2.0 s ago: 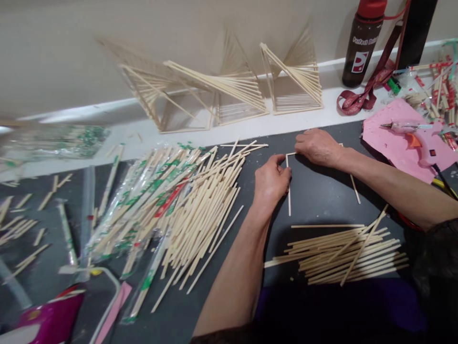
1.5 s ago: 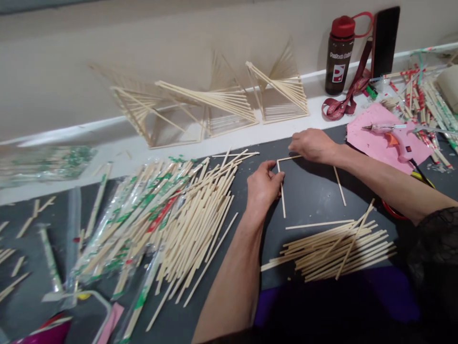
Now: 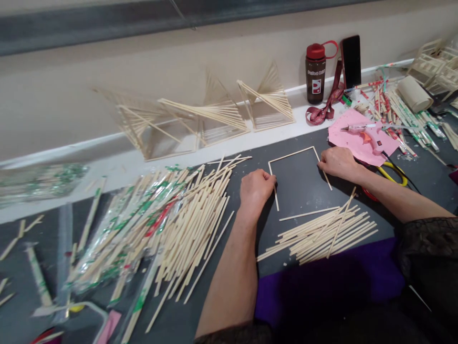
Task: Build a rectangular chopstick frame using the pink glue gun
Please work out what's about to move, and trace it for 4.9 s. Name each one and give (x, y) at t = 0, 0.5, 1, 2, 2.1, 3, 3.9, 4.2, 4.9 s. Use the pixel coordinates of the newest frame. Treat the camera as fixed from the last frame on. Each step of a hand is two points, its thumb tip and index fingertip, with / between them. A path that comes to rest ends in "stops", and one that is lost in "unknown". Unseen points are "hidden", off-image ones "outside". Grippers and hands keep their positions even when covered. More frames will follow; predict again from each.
left hand: (272, 177)/(272, 184) (271, 178)/(272, 182) (271, 177)/(271, 181) (273, 174)/(270, 182) (274, 176)/(270, 183) (271, 175)/(270, 180) (289, 187)/(292, 187) (388, 300)/(379, 300) (379, 292)/(369, 292)
right hand: (321, 162)/(324, 163) (321, 162)/(325, 164) (320, 161)/(324, 164) (323, 162)/(329, 164) (322, 168)/(328, 168) (325, 160)/(329, 163) (316, 173)/(313, 173) (324, 175)/(318, 175) (350, 199)/(351, 201)

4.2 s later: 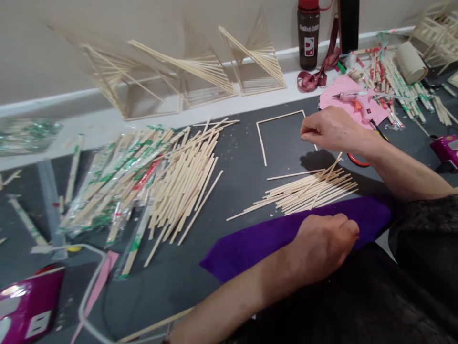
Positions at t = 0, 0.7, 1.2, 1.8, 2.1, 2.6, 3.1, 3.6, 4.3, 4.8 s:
bare wooden chopstick: (326, 181) (326, 181) (299, 144) (287, 165) (295, 134) (304, 132) (289, 153) (289, 161) stops
bare wooden chopstick: hidden hidden (298, 148) (286, 167) (294, 138) (302, 135) (289, 156) (289, 163) (291, 166) (290, 162)
left hand: (355, 239)/(348, 241) (350, 237)/(343, 240) (309, 185)/(308, 183) (287, 159)/(289, 161) (279, 167)/(285, 160) (287, 174)/(289, 161) (298, 182)/(300, 174) (304, 188)/(305, 184) (245, 166)/(250, 162) (256, 170)/(260, 164)
right hand: (308, 135)/(303, 138) (334, 165)/(336, 168) (317, 167)/(319, 166) (301, 181)/(305, 180) (305, 159)/(308, 159) (312, 155)/(316, 156) (309, 170)/(310, 171) (310, 175)/(310, 177) (312, 159)/(313, 163) (309, 151)/(312, 157)

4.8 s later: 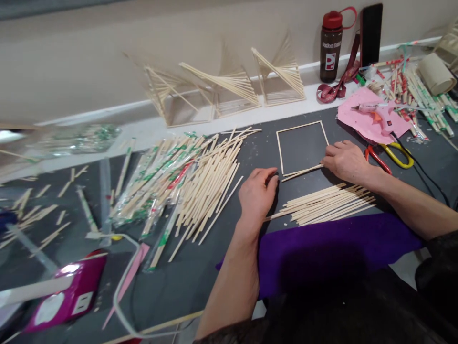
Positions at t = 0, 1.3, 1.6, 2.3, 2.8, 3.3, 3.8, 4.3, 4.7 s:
bare wooden chopstick: (306, 172) (333, 140) (332, 140) (333, 139) (304, 165) (306, 180) (311, 185) (316, 189) (315, 183)
bare wooden chopstick: (306, 170) (309, 168) (309, 168) (309, 168) (309, 168) (305, 184) (307, 184) stops
left hand: (274, 176)/(277, 171) (297, 174)/(301, 165) (294, 175)/(299, 168) (271, 171)/(277, 166) (261, 168)/(266, 162) (273, 176)/(280, 169) (310, 200)/(314, 196) (316, 214)/(318, 210) (300, 210)/(301, 200)
right hand: (326, 161)/(328, 166) (338, 146)/(335, 144) (337, 147)/(334, 144) (341, 148)/(338, 145) (326, 165)/(322, 167) (335, 178)/(332, 177) (344, 182)/(345, 186) (341, 179)/(342, 179) (347, 179)/(343, 181)

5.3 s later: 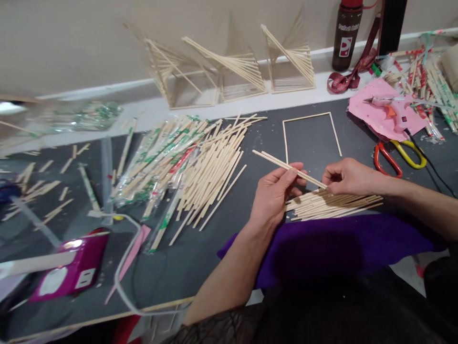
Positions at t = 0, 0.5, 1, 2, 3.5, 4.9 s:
bare wooden chopstick: (297, 172) (262, 168) (281, 179) (276, 178) (293, 208) (294, 224)
bare wooden chopstick: (289, 169) (256, 168) (277, 173) (271, 174) (288, 207) (290, 222)
left hand: (303, 167)/(302, 167) (266, 163)/(267, 164) (281, 170)/(286, 172) (290, 174)/(277, 185) (299, 207)/(299, 214) (298, 224)/(303, 232)
right hand: (328, 190)/(326, 191) (326, 185)/(314, 175) (361, 167)/(358, 180) (282, 260)/(295, 243) (325, 220)/(320, 202) (323, 182)/(316, 172)

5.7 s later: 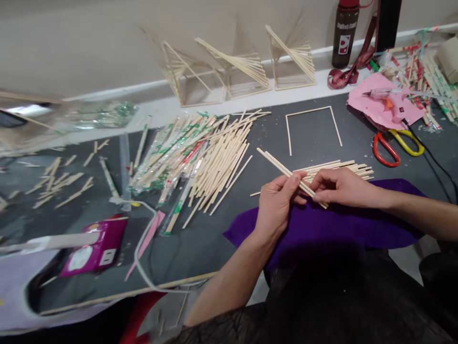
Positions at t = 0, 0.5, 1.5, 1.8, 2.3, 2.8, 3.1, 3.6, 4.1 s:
bare wooden chopstick: (292, 177) (307, 183) (279, 130) (280, 133) (283, 137) stops
bare wooden chopstick: (288, 176) (315, 133) hidden hidden hidden hidden hidden hidden hidden
left hand: (304, 173)/(307, 175) (308, 197)/(310, 195) (282, 133)/(281, 134) (282, 137)/(282, 137) (284, 140)/(283, 135) stops
right hand: (312, 198)/(314, 197) (336, 146)/(331, 148) (312, 170)/(310, 170) (312, 177)/(310, 177) stops

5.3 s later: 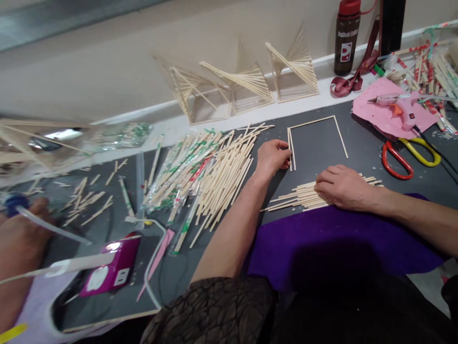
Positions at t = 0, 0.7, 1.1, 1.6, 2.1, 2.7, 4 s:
bare wooden chopstick: (289, 149) (287, 150) (286, 152) (278, 160) (277, 166) (296, 134) (305, 147)
bare wooden chopstick: hidden hidden hidden hidden (323, 187) (314, 142) (320, 195)
left hand: (290, 154)/(290, 148) (286, 153)/(287, 157) (281, 159)/(283, 161) (286, 172)/(285, 164) (289, 177)/(286, 172) (312, 149)/(307, 151) (305, 163)/(305, 163)
right hand: (320, 191)/(319, 191) (318, 191)/(318, 191) (316, 199)/(316, 188) (336, 160)/(333, 164) (339, 181)/(339, 186) (321, 159)/(319, 162) (330, 160)/(326, 163)

